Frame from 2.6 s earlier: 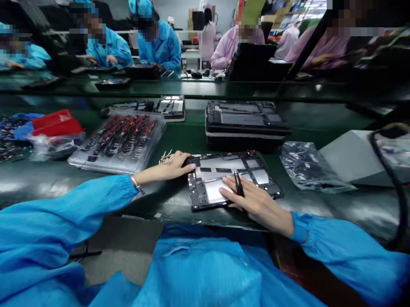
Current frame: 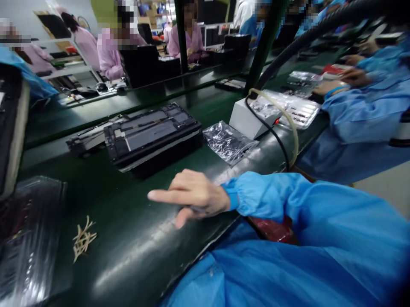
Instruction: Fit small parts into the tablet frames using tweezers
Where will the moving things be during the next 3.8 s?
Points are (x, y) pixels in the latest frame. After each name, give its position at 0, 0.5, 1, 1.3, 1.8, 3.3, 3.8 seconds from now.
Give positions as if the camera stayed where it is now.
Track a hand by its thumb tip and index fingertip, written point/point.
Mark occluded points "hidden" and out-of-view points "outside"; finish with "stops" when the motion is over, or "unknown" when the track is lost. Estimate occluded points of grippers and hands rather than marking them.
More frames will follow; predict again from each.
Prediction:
black tweezers: hidden (279, 149) (262, 143) (261, 143) (267, 145) hidden (172, 172)
black tablet frame: hidden (162, 224) (175, 219) (175, 220) (174, 222) (181, 217) (176, 226)
right hand: (173, 231)/(153, 201) (267, 151)/(265, 146) (250, 144)/(249, 144) (250, 146)/(248, 145) (258, 146)/(255, 147) unknown

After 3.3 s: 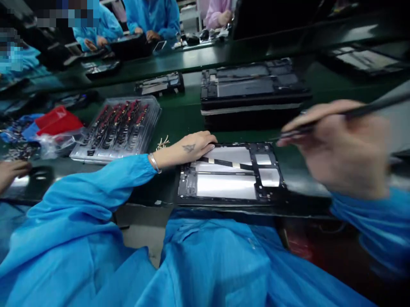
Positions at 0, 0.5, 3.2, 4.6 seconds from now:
black tweezers: hidden (247, 130) hidden (218, 143)
black tablet frame: (232, 173) (227, 178) (228, 183) (228, 183)
left hand: (214, 146)/(215, 146) (212, 151)/(216, 152) (139, 109)/(144, 110) (183, 140)/(182, 146)

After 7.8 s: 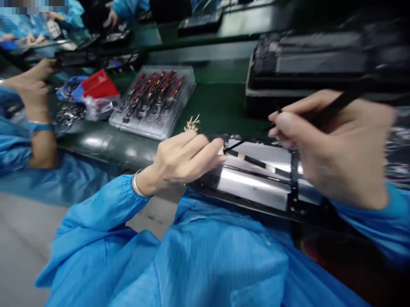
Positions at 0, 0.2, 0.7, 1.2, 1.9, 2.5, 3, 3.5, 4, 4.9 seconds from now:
black tweezers: (333, 108) (337, 105) (307, 114) (308, 157) (309, 152) (308, 151) (306, 151) (301, 152) (298, 151) (311, 212)
black tablet frame: (263, 175) (263, 175) (263, 175) (262, 173) (262, 176) (262, 177) (260, 176) (259, 178) (257, 177) (252, 175)
thin black flex cable: (238, 143) (281, 117) (269, 93) (269, 149) (274, 149) (274, 149) (276, 148) (275, 148) (275, 146) hidden
left hand: (222, 159)/(222, 148) (275, 121)/(250, 130) (278, 101)/(265, 113) (237, 136)/(236, 137) (253, 149)/(259, 148) (251, 150)/(256, 150) (252, 150)/(267, 145) (251, 154)/(265, 148) (252, 147)/(266, 147) (273, 144)/(291, 146)
right hand: (281, 111)/(281, 121) (287, 105)/(284, 114) (268, 115)/(268, 122) (297, 155)/(291, 160) (292, 152)/(289, 156) (292, 151)/(290, 158) (291, 149)/(295, 158) (292, 151)/(297, 159) (292, 151)/(301, 158) outside/(278, 190)

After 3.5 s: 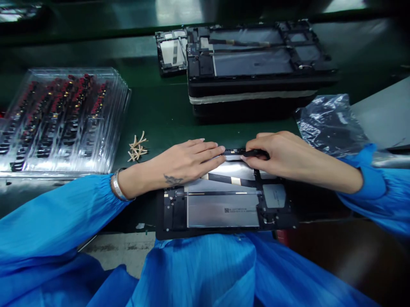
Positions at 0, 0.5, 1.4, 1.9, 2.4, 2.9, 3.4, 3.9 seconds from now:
black tweezers: (255, 154) (253, 154) (289, 268) (249, 248) outside outside (363, 172) hidden
black tablet frame: (226, 190) (225, 191) (220, 188) (228, 190) outside (341, 131) (277, 151) (227, 190)
left hand: (212, 172)/(224, 160) (211, 164)/(224, 159) (230, 154)/(246, 151) (233, 147)/(228, 148) (257, 100)/(239, 113) (257, 107)/(221, 146) (228, 114)/(211, 145) (216, 147)/(214, 130)
right hand: (248, 156)/(253, 161) (248, 156)/(257, 161) (394, 268)/(248, 231) (233, 228)/(218, 241) (333, 176)/(336, 163) (380, 150)/(370, 138) (319, 147)/(310, 134) unknown

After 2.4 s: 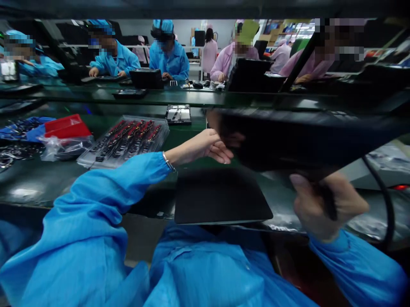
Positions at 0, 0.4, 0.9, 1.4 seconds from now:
black tweezers: (327, 200) (318, 178) (298, 177) hidden
black tablet frame: (304, 143) (272, 151) (254, 165) (227, 190)
left hand: (237, 137)/(232, 143) (237, 138)/(224, 152) (228, 144)/(219, 156) (221, 160)/(221, 153)
right hand: (282, 177)/(280, 169) (290, 161)/(290, 158) (275, 164)/(272, 159) unknown

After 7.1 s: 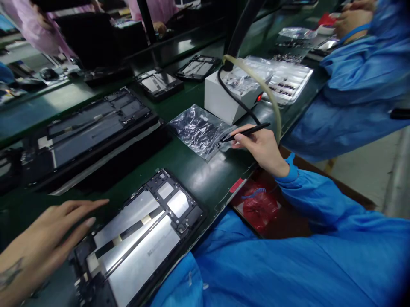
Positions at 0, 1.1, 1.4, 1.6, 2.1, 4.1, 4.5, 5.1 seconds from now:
black tweezers: (246, 132) (174, 160) (137, 174) (126, 191) (130, 189) hidden hidden (57, 238)
black tablet frame: (138, 241) (148, 244) (150, 232) (152, 240) (151, 244) (138, 266) stops
tiny dark button part: hidden hidden (119, 211) (112, 225) (121, 221) hidden hidden hidden
left hand: (95, 210)/(114, 195) (152, 196)/(158, 187) (115, 219)/(126, 204) (115, 224)/(130, 208) (118, 224)/(132, 208) outside outside (43, 279)/(53, 265)

